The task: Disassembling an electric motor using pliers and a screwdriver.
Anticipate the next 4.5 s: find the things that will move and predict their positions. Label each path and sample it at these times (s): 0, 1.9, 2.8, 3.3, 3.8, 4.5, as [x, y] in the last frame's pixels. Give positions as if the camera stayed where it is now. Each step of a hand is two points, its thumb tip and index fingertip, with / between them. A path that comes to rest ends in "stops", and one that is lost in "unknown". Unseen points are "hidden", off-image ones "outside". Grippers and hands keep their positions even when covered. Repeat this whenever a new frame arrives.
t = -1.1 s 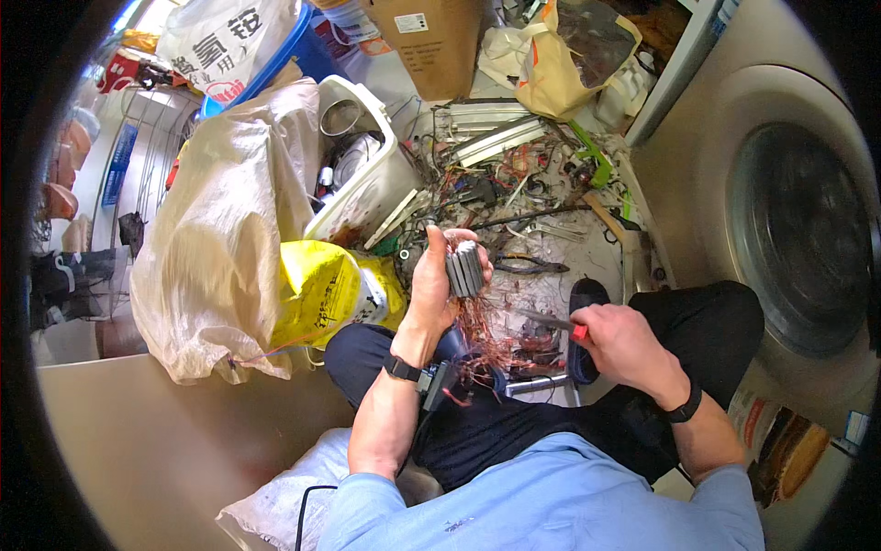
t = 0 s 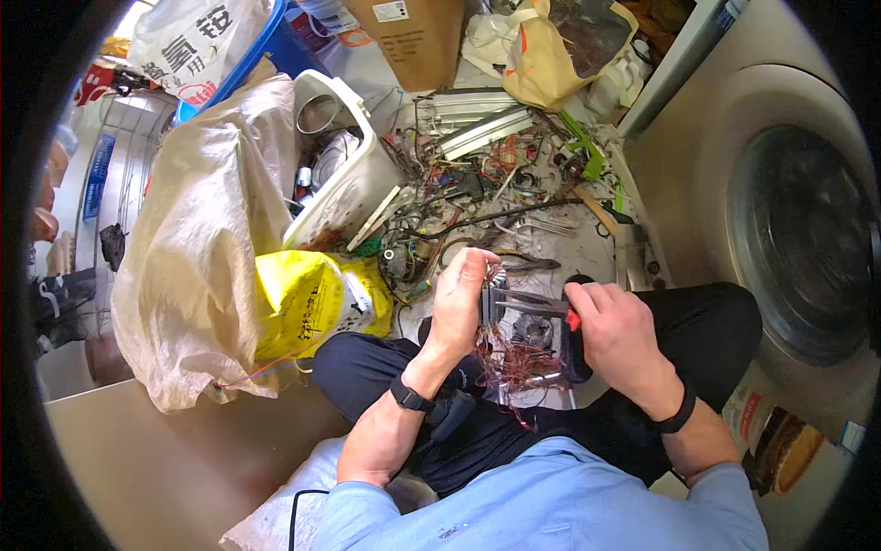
grey slotted motor rotor with copper windings: [487, 303] [488, 301] [503, 320] [505, 313] [495, 317] [431, 276]
red-handled long-nose pliers: [557, 310] [575, 307] [573, 316] [571, 324] [548, 346] [555, 350]
left hand: [472, 249]/[497, 262] [459, 240]/[503, 264] [504, 270]/[524, 289] [510, 263]/[518, 277] [472, 250]/[517, 279] [381, 226]/[436, 239]
right hand: [583, 321]/[575, 295] [603, 317]/[596, 307] [602, 322]/[601, 318] [585, 340]/[588, 332] [551, 367]/[553, 354] [570, 360]/[565, 352]

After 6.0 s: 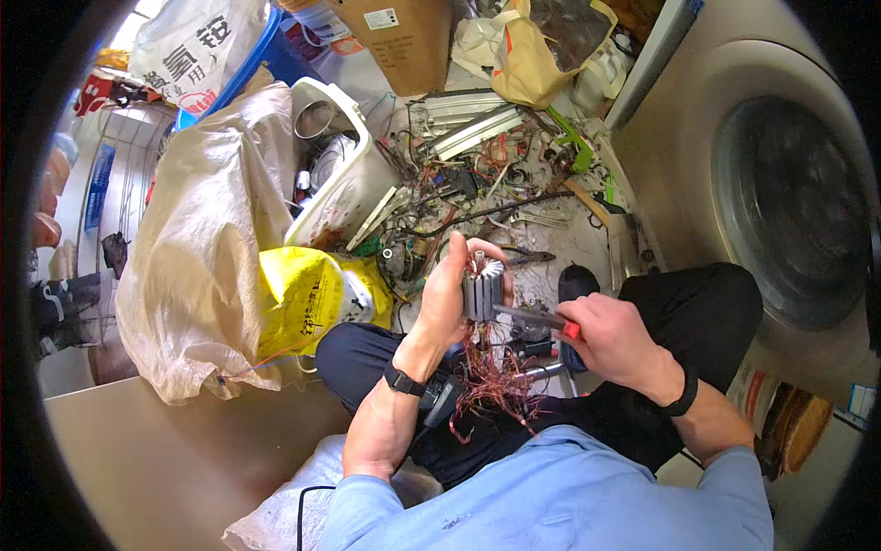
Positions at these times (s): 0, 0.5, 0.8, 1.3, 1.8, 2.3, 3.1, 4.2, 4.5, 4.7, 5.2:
grey slotted motor rotor with copper windings: [482, 293] [491, 300] [490, 298] [498, 289] [503, 293] [505, 297] [501, 299] [494, 309] [496, 305] [498, 306] [499, 311]
red-handled long-nose pliers: [556, 324] [557, 302] [560, 296] [569, 295] [572, 296] [568, 309] [552, 325] [554, 312] [559, 307] [563, 309] [561, 326]
left hand: [454, 234]/[502, 263] [460, 243]/[501, 265] [468, 249]/[503, 262] [503, 296]/[512, 265] [506, 307]/[518, 271] [520, 308]/[524, 276] [517, 309]/[511, 268] [476, 264]/[508, 276] [476, 263]/[510, 277] [481, 268]/[513, 281] [477, 288]/[515, 292]
right hand: [570, 331]/[565, 315] [582, 315]/[571, 294] [585, 312]/[577, 296] [596, 306]/[589, 293] [603, 307]/[591, 291] [583, 326]/[585, 315] [560, 356]/[567, 343] [566, 334]/[563, 313] [584, 325]/[580, 311] [588, 324]/[584, 312] [570, 342]/[575, 333]

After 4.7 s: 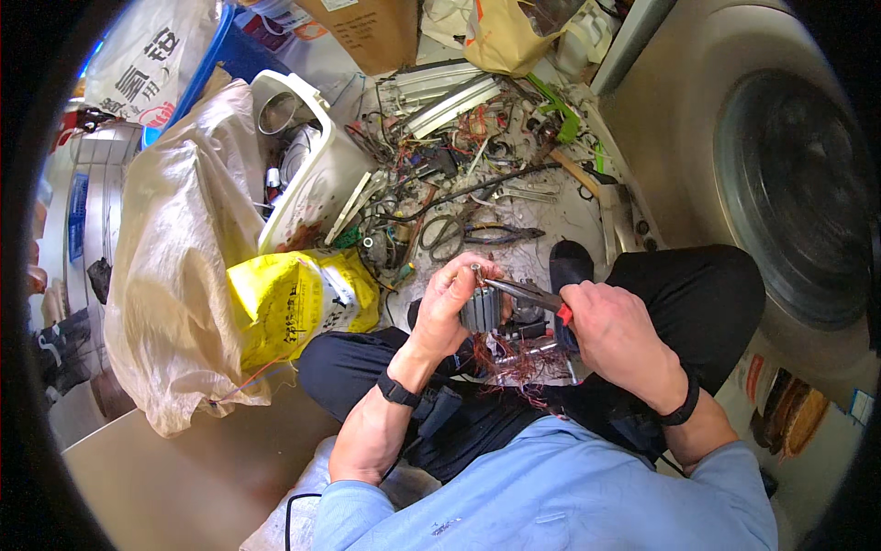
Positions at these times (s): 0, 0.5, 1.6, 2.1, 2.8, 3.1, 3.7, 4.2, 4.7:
grey slotted motor rotor with copper windings: [480, 307] [480, 316] [477, 304] [473, 273] [467, 273] [476, 266] [477, 259] [491, 281] [486, 279]
red-handled long-nose pliers: [552, 304] [550, 323] [545, 303] [530, 307] [520, 309] [517, 301] [517, 311] [537, 325] [532, 311]
left hand: [458, 268]/[495, 277] [452, 296]/[498, 290] [457, 271]/[494, 273] [496, 257]/[488, 255] [473, 237]/[485, 246] [437, 216]/[481, 227] [478, 208]/[485, 226] [484, 232]/[507, 258] [483, 222]/[501, 247]
right hand: [580, 319]/[575, 307] [561, 340]/[566, 330] [571, 317]/[571, 310] [522, 344]/[541, 334] [509, 342]/[521, 350] [501, 329]/[514, 334] [500, 333]/[517, 350] [521, 351]/[542, 368] [528, 334]/[539, 329]

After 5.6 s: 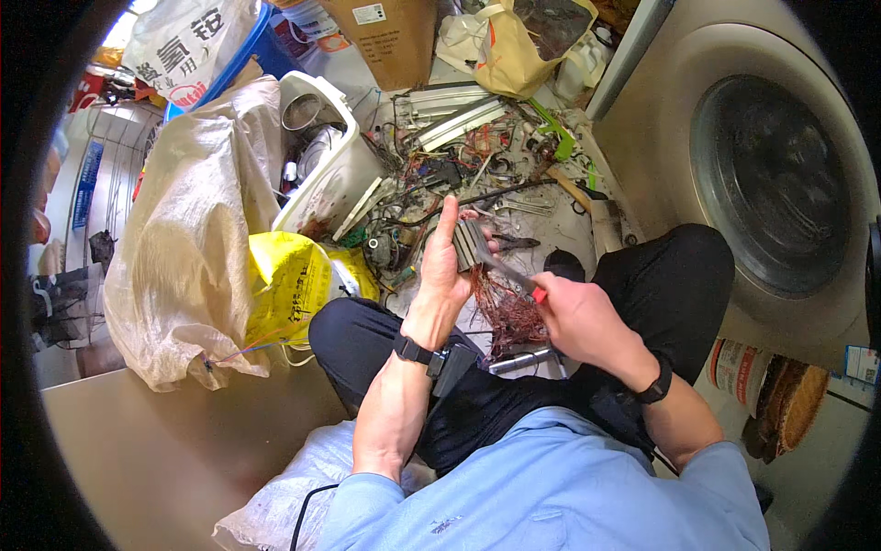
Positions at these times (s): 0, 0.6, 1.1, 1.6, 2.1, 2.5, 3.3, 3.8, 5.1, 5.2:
grey slotted motor rotor with copper windings: [467, 245] [455, 238] [466, 240] [475, 250] [478, 253] [475, 248] [480, 258] [463, 250] stops
red-handled long-nose pliers: [530, 287] [523, 290] [528, 294] [531, 291] [539, 302] [534, 304] [529, 307] [539, 300] [561, 308] [565, 298]
left hand: [445, 197]/[475, 215] [415, 202]/[451, 212] [425, 198]/[466, 213] [451, 206]/[475, 228] [478, 210]/[481, 224] [460, 204]/[476, 221] [473, 211]/[483, 227] [491, 226]/[483, 234] [452, 204]/[465, 222] [458, 205]/[468, 222]
right hand: [547, 309]/[543, 294] [548, 312]/[534, 276] [555, 318]/[543, 286] [554, 303]/[554, 297] [552, 323]/[555, 311] [554, 320]/[553, 307] [553, 326]/[544, 295] [554, 322]/[562, 318] [569, 331]/[573, 316] [572, 325]/[573, 307]

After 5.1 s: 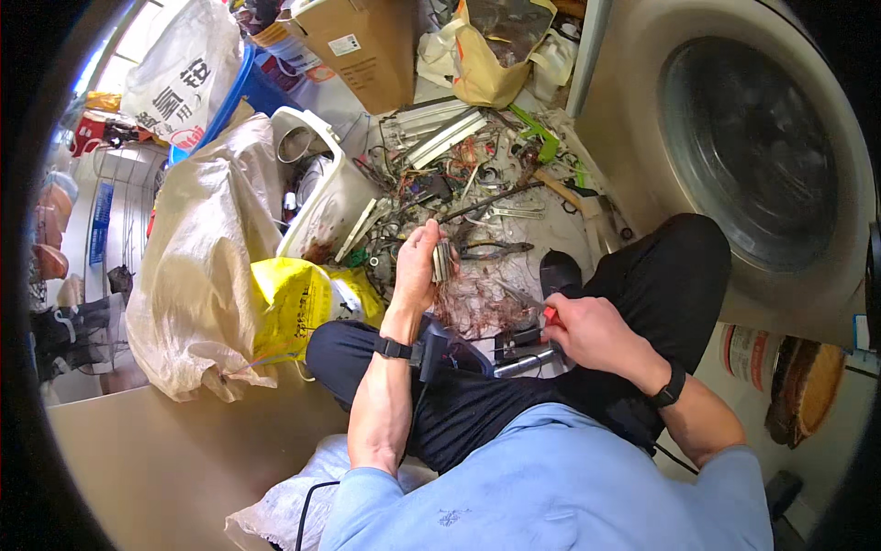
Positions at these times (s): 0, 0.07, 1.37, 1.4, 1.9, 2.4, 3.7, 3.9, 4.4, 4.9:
grey slotted motor rotor with copper windings: [442, 260] [442, 260] [446, 265] [450, 267] [429, 263] [450, 270] [464, 280] [471, 283] [444, 274] [463, 286]
red-handled long-nose pliers: [540, 309] [543, 298] [520, 304] [520, 305] [522, 325] [519, 304] [516, 318] [517, 321] [536, 322] [526, 324]
left hand: [426, 220]/[443, 235] [431, 220]/[445, 235] [450, 227]/[451, 241] [455, 230]/[454, 243] [444, 230]/[440, 242] [454, 234]/[457, 247] [487, 265]/[479, 270] [493, 270]/[486, 275] [437, 236]/[452, 251] [474, 264]/[475, 271]
right hand: [549, 330]/[553, 315] [552, 324]/[552, 306] [544, 322]/[543, 310] [543, 323]/[542, 310] [541, 340]/[551, 331] [542, 323]/[541, 311] [546, 334]/[541, 320] [537, 338]/[538, 325] [536, 345]/[548, 334] [540, 343]/[543, 333]

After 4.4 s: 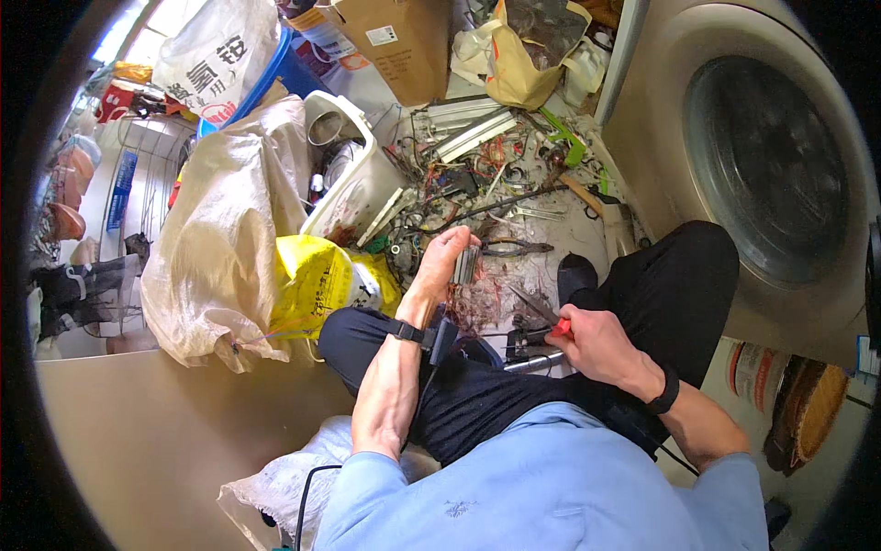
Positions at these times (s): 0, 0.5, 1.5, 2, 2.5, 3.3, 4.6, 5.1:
grey slotted motor rotor with copper windings: [465, 264] [484, 277] [490, 275] [486, 270] [461, 254] [453, 249] [466, 252] [473, 257]
red-handled long-nose pliers: [552, 318] [542, 320] [549, 322] [555, 327] [562, 311] [572, 278] [526, 285] [527, 293]
left hand: [462, 227]/[475, 243] [497, 256]/[497, 264] [499, 246]/[501, 257] [503, 247]/[496, 258] [450, 215]/[465, 237] [424, 212]/[457, 222] [440, 213]/[472, 226] [451, 216]/[479, 232]
right hand: [550, 341]/[563, 330] [554, 340]/[558, 330] [550, 341]/[559, 332] [556, 345]/[566, 335] [560, 333]/[568, 323] [591, 298]/[590, 287] [559, 300]/[551, 286] [558, 304]/[555, 293]

